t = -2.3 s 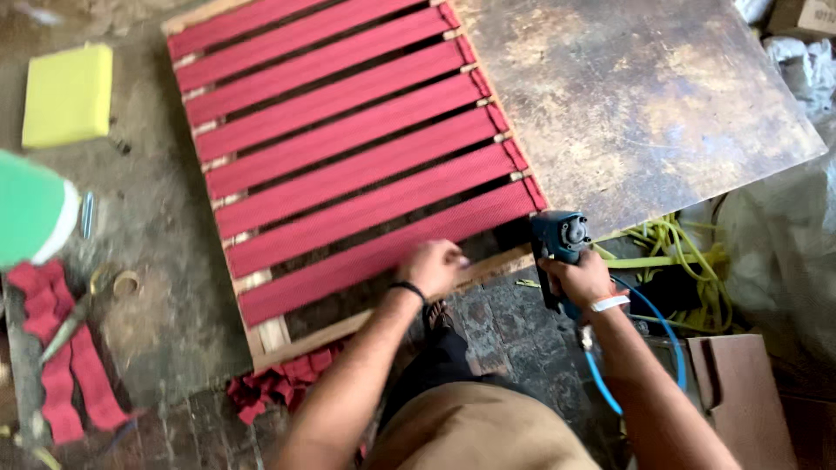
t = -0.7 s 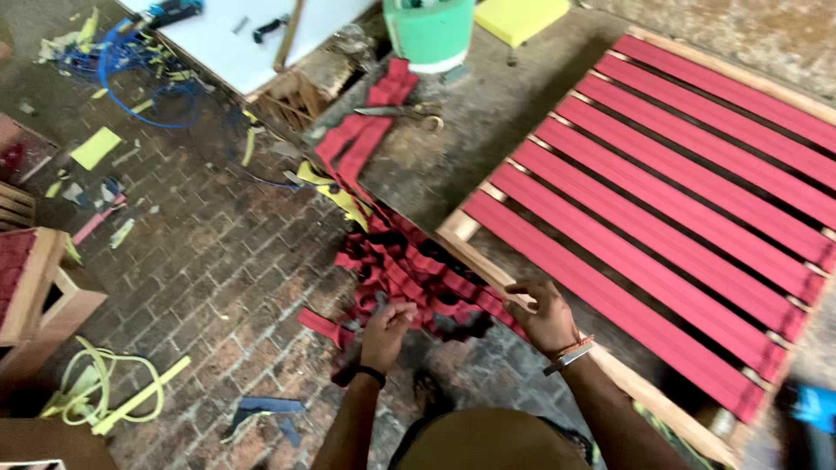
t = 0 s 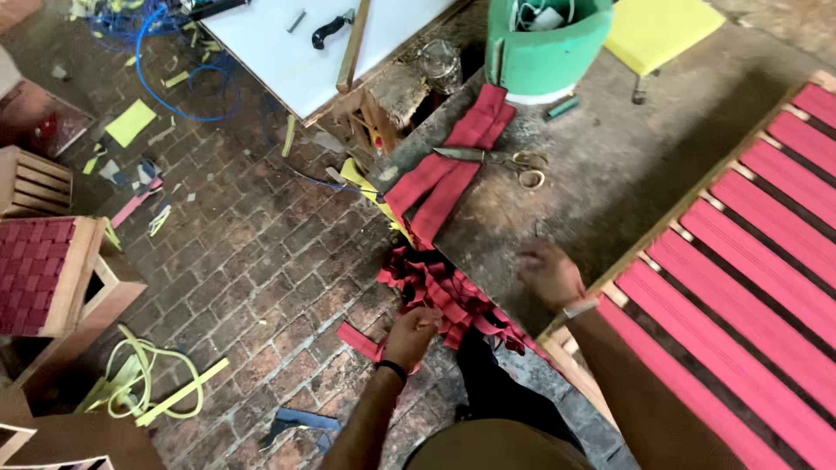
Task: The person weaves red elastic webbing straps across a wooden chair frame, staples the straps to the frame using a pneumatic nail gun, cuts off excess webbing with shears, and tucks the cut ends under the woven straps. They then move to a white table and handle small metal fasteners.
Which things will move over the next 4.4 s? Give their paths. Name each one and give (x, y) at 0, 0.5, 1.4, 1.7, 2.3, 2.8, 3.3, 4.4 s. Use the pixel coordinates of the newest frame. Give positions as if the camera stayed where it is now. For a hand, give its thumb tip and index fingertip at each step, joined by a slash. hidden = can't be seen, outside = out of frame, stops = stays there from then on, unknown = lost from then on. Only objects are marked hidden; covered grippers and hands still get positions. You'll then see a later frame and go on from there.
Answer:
brass-handled shears: (496, 161) (500, 162) (578, 188) stops
red webbing strap: (452, 185) (452, 185) (439, 230) (515, 299) outside outside outside outside
red webbing strap: (428, 172) (431, 171) (465, 181) (505, 259) outside (710, 273) (652, 315) (652, 315)
left hand: (434, 325)/(437, 316) (447, 246)/(433, 218) (425, 252)/(426, 218) (470, 293)/(487, 274) outside (696, 328)/(723, 280) outside outside
right hand: (519, 273)/(519, 254) (529, 210)/(541, 194) (445, 225)/(455, 229) (517, 304)/(517, 304) outside outside outside outside

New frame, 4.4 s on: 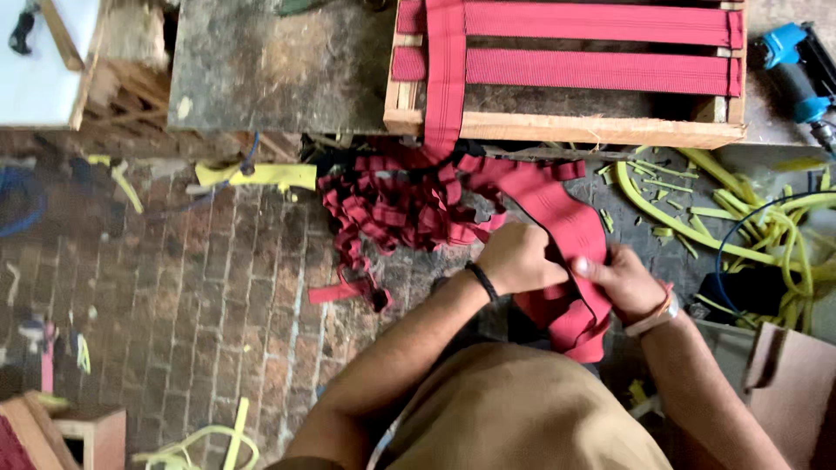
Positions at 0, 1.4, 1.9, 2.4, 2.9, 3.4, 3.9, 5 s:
red webbing strap: (564, 248) (687, 171) (688, 216) (739, 224) (778, 207) (703, 115) (649, 127) (666, 86)
left hand: (567, 273)/(554, 254) (509, 229)/(504, 225) (561, 154)/(557, 153) (492, 209)/(499, 194) (520, 205)/(515, 190) (612, 130)/(623, 148) (639, 124)/(620, 121) (645, 78)/(636, 74)
right hand: (579, 265)/(564, 256) outside (783, 198)/(782, 187) outside outside (686, 170)/(669, 150) (658, 138)/(655, 133) (646, 122)/(662, 90)

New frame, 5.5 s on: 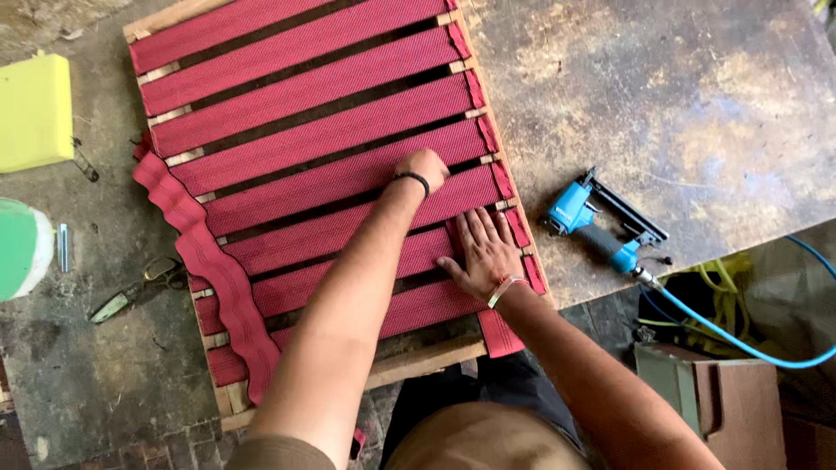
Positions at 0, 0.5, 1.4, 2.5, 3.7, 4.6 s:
blue pneumatic staple gun: (602, 223) (602, 223) (602, 223) (602, 223) (593, 222) (558, 73)
red webbing strap: (496, 326) (478, 265) (482, 266) (459, 191) (443, 177) (458, 179)
left hand: (446, 176)/(452, 172) (440, 189)/(444, 190) (422, 115)/(427, 116) (397, 30)/(398, 30) (402, 55)/(395, 53) (405, 21)/(403, 11)
right hand: (438, 260)/(463, 212) (471, 245)/(471, 221) (418, 174)/(436, 144) (399, 86)/(409, 52) (578, 227)/(577, 210) (443, 37)/(447, 9)

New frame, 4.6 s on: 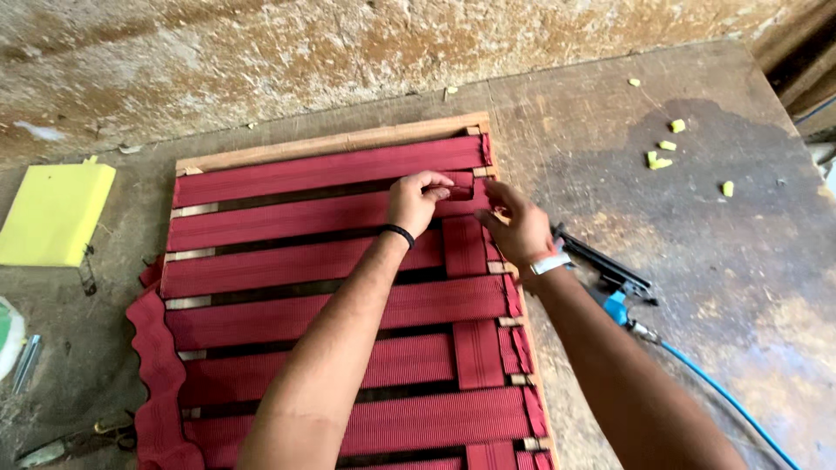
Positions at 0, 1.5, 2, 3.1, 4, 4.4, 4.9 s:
blue pneumatic staple gun: (598, 277) (518, 130) (495, 121) (499, 208) outside outside (182, 454)
red webbing strap: (475, 350) (476, 263) (483, 263) (487, 348) stops
strip of staples: (30, 364) (30, 364) (30, 364) (30, 364) (30, 364) (30, 364) (71, 342)
left hand: (447, 190)/(446, 182) (450, 131)/(452, 128) (454, 130)/(458, 128) (440, 328)/(415, 288) outside outside (132, 339)/(117, 339)
right hand: (482, 216)/(489, 192) (512, 144)/(520, 154) (491, 128)/(497, 137) (492, 194)/(496, 196) (310, 463)/(304, 454) (215, 419)/(220, 419) (222, 429)/(229, 419)

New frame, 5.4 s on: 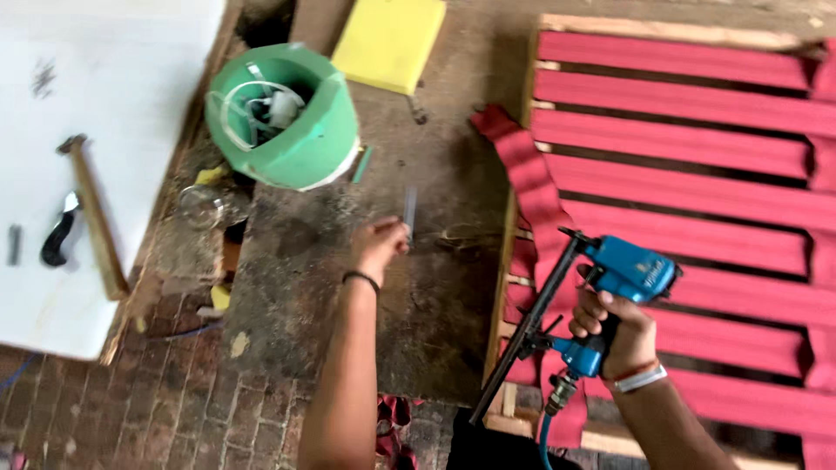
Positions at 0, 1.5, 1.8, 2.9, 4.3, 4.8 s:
blue pneumatic staple gun: (601, 298) outside outside outside outside outside
red webbing strap: (820, 261) (820, 261) (748, 181) (727, 214) (727, 228) (714, 233)
left hand: (410, 230)/(406, 222) (777, 260)/(785, 281) (766, 77)/(758, 73) (777, 58)/(772, 58) (760, 51)/(765, 23) (755, 56)/(766, 26)
right hand: (608, 297)/(595, 292) outside (801, 279)/(810, 275) outside (816, 69)/(822, 77) outside

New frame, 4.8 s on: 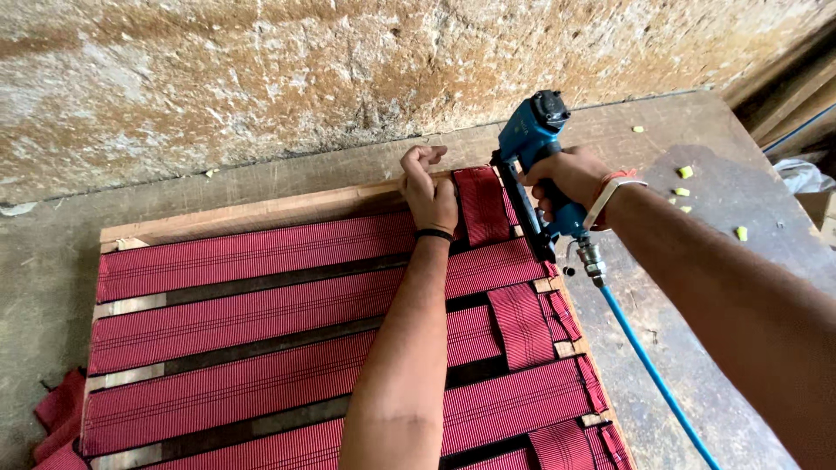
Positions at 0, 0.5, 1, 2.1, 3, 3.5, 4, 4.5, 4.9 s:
blue pneumatic staple gun: (538, 170) (631, 253) (678, 378) stops
red webbing strap: (520, 326) (508, 349) stops
red webbing strap: (59, 437) (59, 437) (59, 437) outside outside outside outside outside outside
left hand: (437, 179)/(428, 152) (453, 169)/(436, 138) (478, 345)/(442, 295) outside outside outside outside outside outside
right hand: (523, 180)/(531, 183) (605, 268)/(615, 264) outside/(637, 458) outside outside outside outside outside outside

